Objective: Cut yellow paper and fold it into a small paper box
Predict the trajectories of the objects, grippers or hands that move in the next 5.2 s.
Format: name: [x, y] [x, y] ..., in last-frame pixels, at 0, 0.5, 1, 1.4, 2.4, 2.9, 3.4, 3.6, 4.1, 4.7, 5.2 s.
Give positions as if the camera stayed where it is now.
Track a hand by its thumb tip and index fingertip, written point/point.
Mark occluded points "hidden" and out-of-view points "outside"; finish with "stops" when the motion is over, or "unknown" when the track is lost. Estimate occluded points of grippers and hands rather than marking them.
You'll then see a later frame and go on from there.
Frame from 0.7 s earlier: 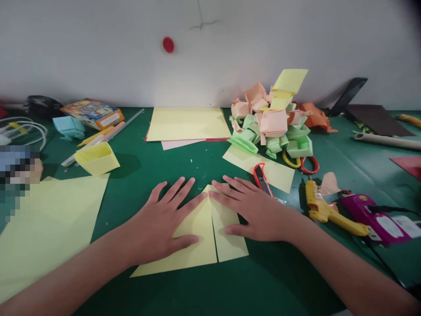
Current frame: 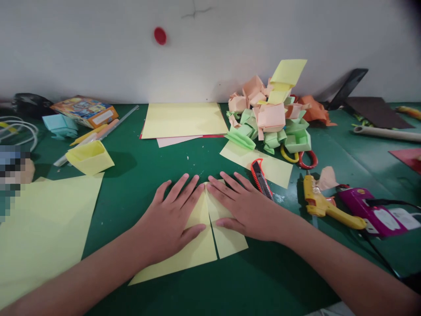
yellow paper folded into a triangle: [189, 243] [189, 244] [188, 244] [188, 244] [187, 244] [187, 245] [185, 245] [184, 244] [183, 245] [182, 247] [181, 248]
yellow paper offcut strip: [229, 221] [228, 221] [229, 222] [229, 222] [229, 223] [226, 226] [222, 228] [225, 228] hidden hidden [231, 226]

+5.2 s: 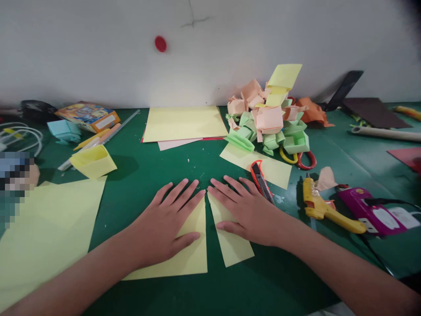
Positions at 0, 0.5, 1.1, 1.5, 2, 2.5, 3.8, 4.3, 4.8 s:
yellow paper folded into a triangle: [183, 249] [184, 252] [180, 266] [174, 268] [178, 278] [173, 282] [173, 284] [173, 284] [174, 272]
yellow paper offcut strip: [232, 227] [241, 228] [244, 229] stops
left hand: [200, 233]/[206, 194] [199, 231]/[204, 198] [202, 226]/[208, 200] [199, 218]/[199, 213] [205, 226]/[199, 215] [203, 214]/[201, 225] [205, 217]/[205, 230] [204, 215]/[205, 230] [194, 203]/[199, 212]
right hand: [215, 225]/[209, 190] [217, 216]/[212, 197] [213, 209]/[210, 201] [212, 211]/[208, 205] [207, 217]/[206, 217] [207, 215]/[209, 218] [211, 219]/[214, 223] [211, 217]/[215, 222] [223, 198]/[227, 205]

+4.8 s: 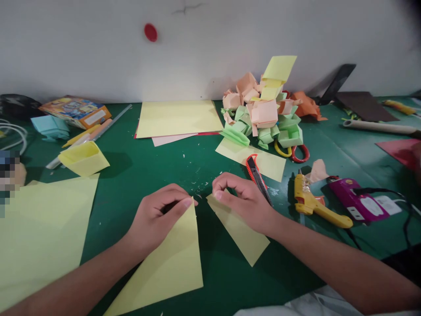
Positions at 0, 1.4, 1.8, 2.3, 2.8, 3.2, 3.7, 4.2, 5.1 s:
yellow paper folded into a triangle: [170, 265] [189, 263] [196, 255] [184, 260] [182, 260] [180, 262] [182, 258] stops
left hand: [189, 197]/[194, 207] [191, 198]/[191, 209] [195, 200]/[193, 208] [199, 209]/[190, 223] [199, 209]/[184, 223] [199, 208]/[181, 225] [198, 207]/[186, 223] stops
right hand: [217, 191]/[221, 198] [206, 211]/[209, 216] [208, 207]/[209, 212] [207, 209]/[209, 214] [207, 208]/[210, 214] [214, 202]/[216, 206] [208, 214]/[209, 218] [208, 214]/[210, 220] [226, 203]/[227, 207]

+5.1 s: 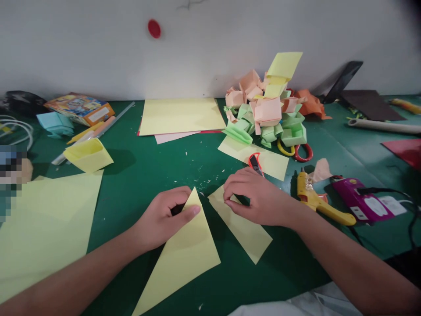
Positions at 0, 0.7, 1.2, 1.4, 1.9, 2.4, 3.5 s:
yellow paper folded into a triangle: [185, 254] [177, 238] [166, 233] [166, 233] [166, 233] [166, 233] [171, 228]
yellow paper offcut strip: [241, 222] [242, 224] [226, 212] [220, 216] [219, 247] [215, 234] hidden
left hand: [200, 205]/[190, 219] [183, 192]/[177, 196] [195, 204]/[199, 182] [206, 212]/[210, 200] [224, 257]/[223, 227] [206, 236]/[201, 243] [176, 207]/[186, 173]
right hand: [228, 200]/[229, 205] [235, 224]/[216, 191] [218, 202]/[211, 197] [214, 205]/[209, 209] [206, 239]/[207, 229] [207, 262]/[185, 226] [219, 222]/[202, 213]

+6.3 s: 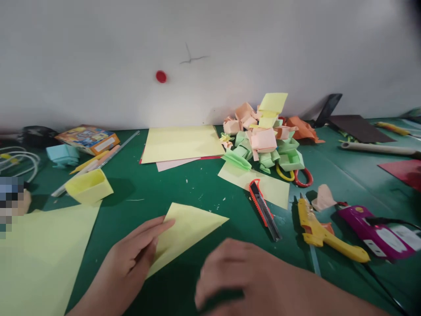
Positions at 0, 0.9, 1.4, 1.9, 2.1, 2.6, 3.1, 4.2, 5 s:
yellow paper folded into a triangle: [182, 230] [188, 246] [187, 231] [186, 234] [185, 236] [184, 232] [180, 233] stops
left hand: [152, 240]/[169, 226] [168, 276]/[194, 252] [165, 255]/[175, 252] [159, 253]/[182, 238] [171, 259]/[183, 244] [169, 256]/[185, 240] [170, 252]/[184, 233] [165, 252]/[183, 233] [166, 252]/[181, 232]

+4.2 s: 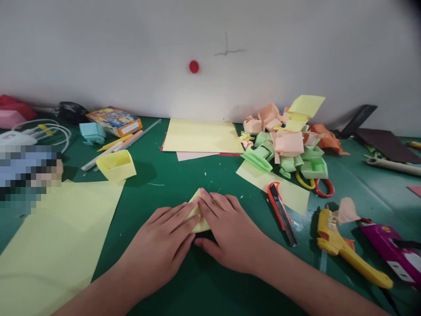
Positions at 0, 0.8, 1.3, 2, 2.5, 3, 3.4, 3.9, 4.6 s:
left hand: [188, 234]/[204, 220] [190, 233]/[202, 218] [189, 234]/[203, 219] [187, 246]/[207, 232] [190, 303]/[195, 244] unknown
right hand: [195, 239]/[196, 202] [194, 239]/[196, 202] [194, 238]/[196, 202] [199, 235]/[198, 201] [197, 242]/[198, 201] [196, 244]/[197, 201] [194, 244]/[197, 201] [186, 260]/[191, 208] [236, 266]/[232, 214]

